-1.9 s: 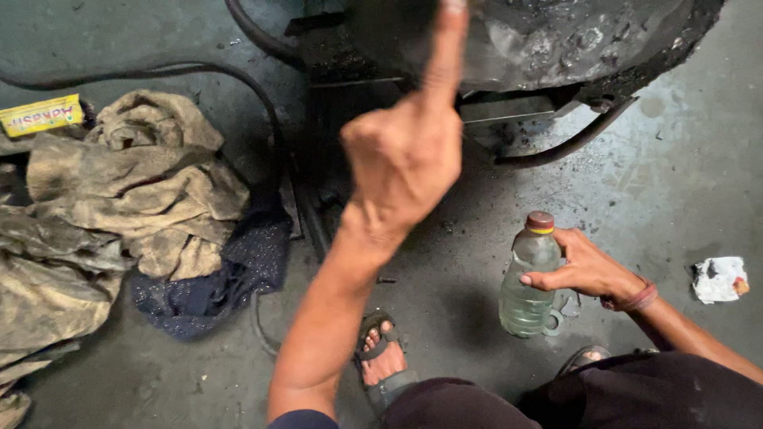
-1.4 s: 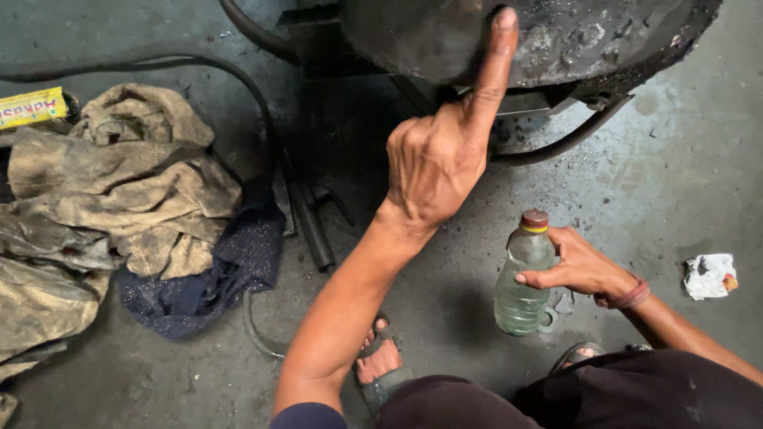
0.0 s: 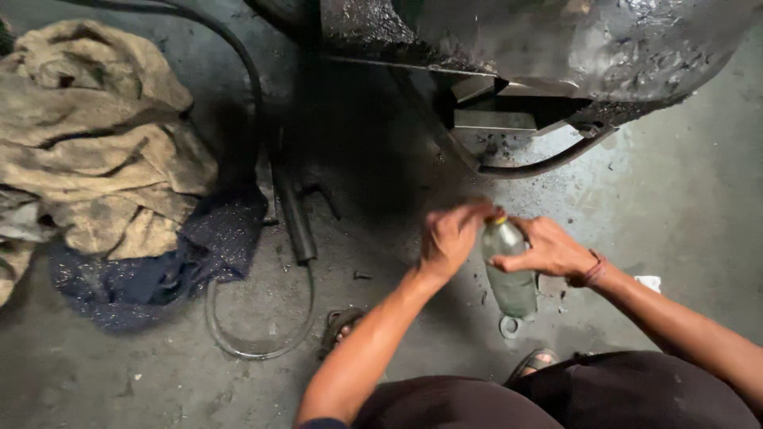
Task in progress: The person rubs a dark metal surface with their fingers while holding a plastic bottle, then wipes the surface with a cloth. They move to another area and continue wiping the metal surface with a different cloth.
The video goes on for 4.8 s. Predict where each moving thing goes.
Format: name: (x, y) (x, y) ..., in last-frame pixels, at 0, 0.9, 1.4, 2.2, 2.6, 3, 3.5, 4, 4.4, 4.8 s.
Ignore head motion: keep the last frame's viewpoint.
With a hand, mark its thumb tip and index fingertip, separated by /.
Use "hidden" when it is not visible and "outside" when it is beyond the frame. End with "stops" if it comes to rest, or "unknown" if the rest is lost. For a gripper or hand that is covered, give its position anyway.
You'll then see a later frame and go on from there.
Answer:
clear plastic bottle with red cap: (509, 267) (507, 268) (505, 266) (504, 269) (496, 276) (494, 280) (493, 277) (495, 274) (530, 299) (511, 274)
left hand: (482, 211)/(494, 204) (506, 82)/(515, 48) (517, 74)/(524, 41) (435, 101)/(452, 53) (505, 126)/(495, 33) (536, 120)/(579, 38) (500, 103)/(550, 56) (493, 90)/(572, 108) (482, 236)/(497, 242) (480, 213)/(487, 208)
right hand: (496, 266)/(506, 239) (500, 267)/(505, 240) (498, 265)/(502, 240) (496, 270)/(495, 243) (486, 277)/(484, 242) (483, 278)/(478, 235) (483, 280)/(480, 243) (488, 277)/(488, 247) (491, 258)/(486, 266) (493, 265)/(502, 237)

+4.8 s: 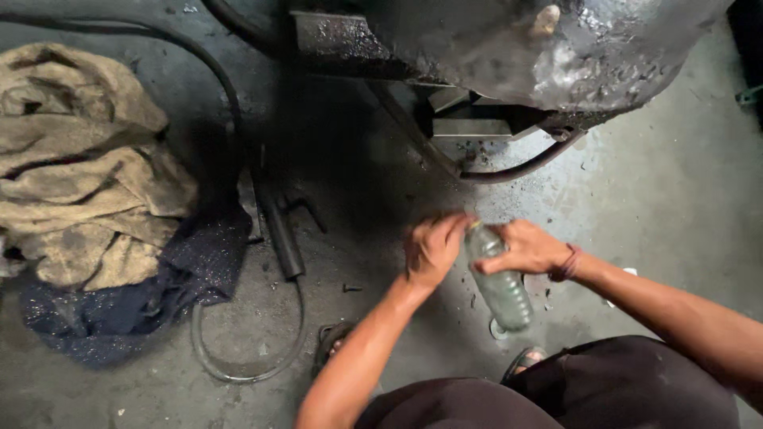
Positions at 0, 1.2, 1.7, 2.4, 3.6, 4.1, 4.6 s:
left hand: (464, 219)/(470, 214) (517, 114)/(574, 98) (542, 109)/(582, 101) (493, 112)/(554, 86) (452, 103)/(488, 63) (422, 103)/(439, 65) (446, 103)/(466, 66)
right hand: (479, 269)/(486, 240) (491, 279)/(490, 250) (485, 283)/(486, 254) (483, 278)/(488, 253) (484, 277)/(487, 252) (486, 276)/(490, 253) (492, 275)/(495, 254)

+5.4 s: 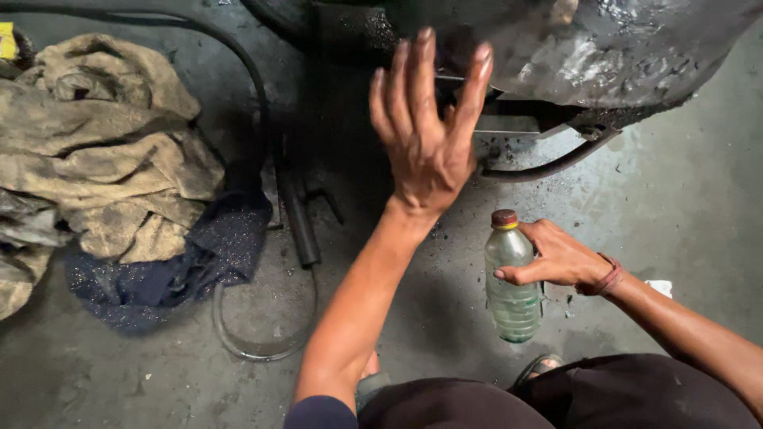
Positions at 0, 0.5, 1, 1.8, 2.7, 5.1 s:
clear plastic bottle with red cap: (511, 279) (509, 277) (518, 274) (511, 274) (500, 278) (493, 288)
left hand: (450, 96)/(482, 56) (429, 89)/(465, 38) (445, 78)/(391, 45) (491, 56)/(421, 19) (508, 36)/outside (561, 46)/(505, 2)
right hand: (500, 276)/(508, 256) (501, 274)/(499, 246) (511, 267)/(520, 250) (504, 265)/(506, 249) (492, 271)/(495, 254) (487, 280)/(482, 261)

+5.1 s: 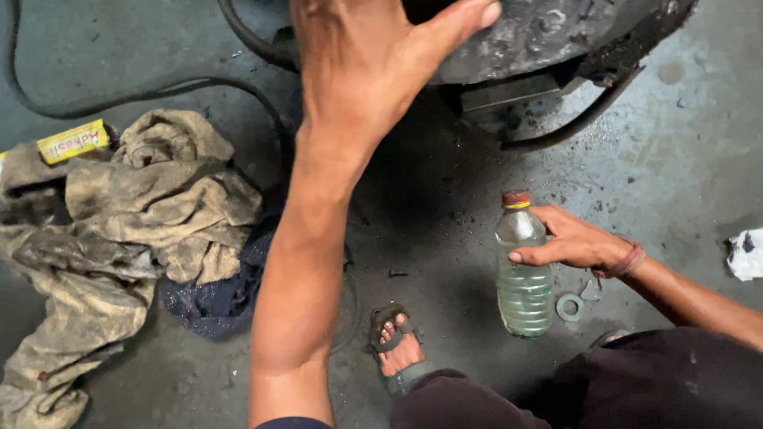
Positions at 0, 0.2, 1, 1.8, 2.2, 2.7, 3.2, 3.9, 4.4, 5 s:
clear plastic bottle with red cap: (523, 267) (527, 267) (544, 271) (549, 266) (552, 265) (554, 264) (554, 262) (559, 259) (557, 259) (552, 262)
left hand: (480, 21)/outside outside (517, 27)/(524, 96) (535, 69)/(533, 65) (540, 75)/(542, 77) (492, 85)/(503, 75) (467, 78)/(485, 84) (412, 70)/(470, 78) (419, 49)/(465, 81) (423, 75)/(453, 81)
right hand: (513, 260)/(511, 240) (520, 259)/(517, 238) (536, 260)/(529, 243) (543, 257)/(539, 239) (546, 253)/(543, 237) (548, 252)/(545, 241) (550, 247)/(546, 234) (555, 243)/(552, 233) (552, 245)/(550, 233) (547, 250)/(545, 239)

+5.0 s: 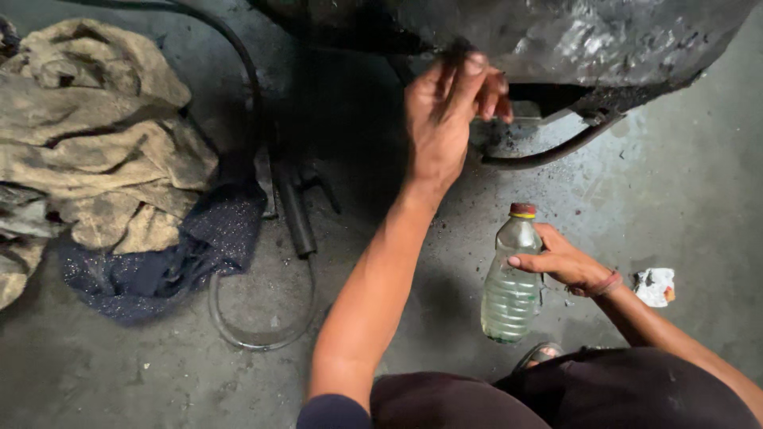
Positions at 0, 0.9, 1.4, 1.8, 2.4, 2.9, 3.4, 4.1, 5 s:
left hand: (473, 63)/(493, 79) (538, 94)/(516, 81) (581, 71)/(525, 74) (602, 30)/(517, 51) (563, 10)/(530, 60) (525, 6)/(515, 34) (460, 60)/(471, 79) (557, 92)/(515, 90) (574, 115)/(529, 108)
right hand: (511, 263)/(507, 253) (508, 267)/(501, 255) (507, 266)/(500, 251) (505, 267)/(487, 245) (500, 267)/(482, 244) (503, 265)/(494, 249) stops

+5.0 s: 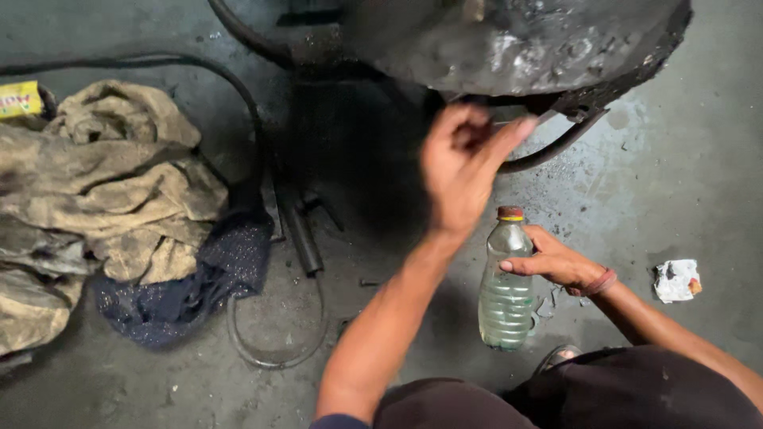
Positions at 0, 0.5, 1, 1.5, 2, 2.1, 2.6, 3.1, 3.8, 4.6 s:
left hand: (531, 121)/(490, 119) (535, 64)/outside (511, 21)/outside (503, 12)/outside unknown

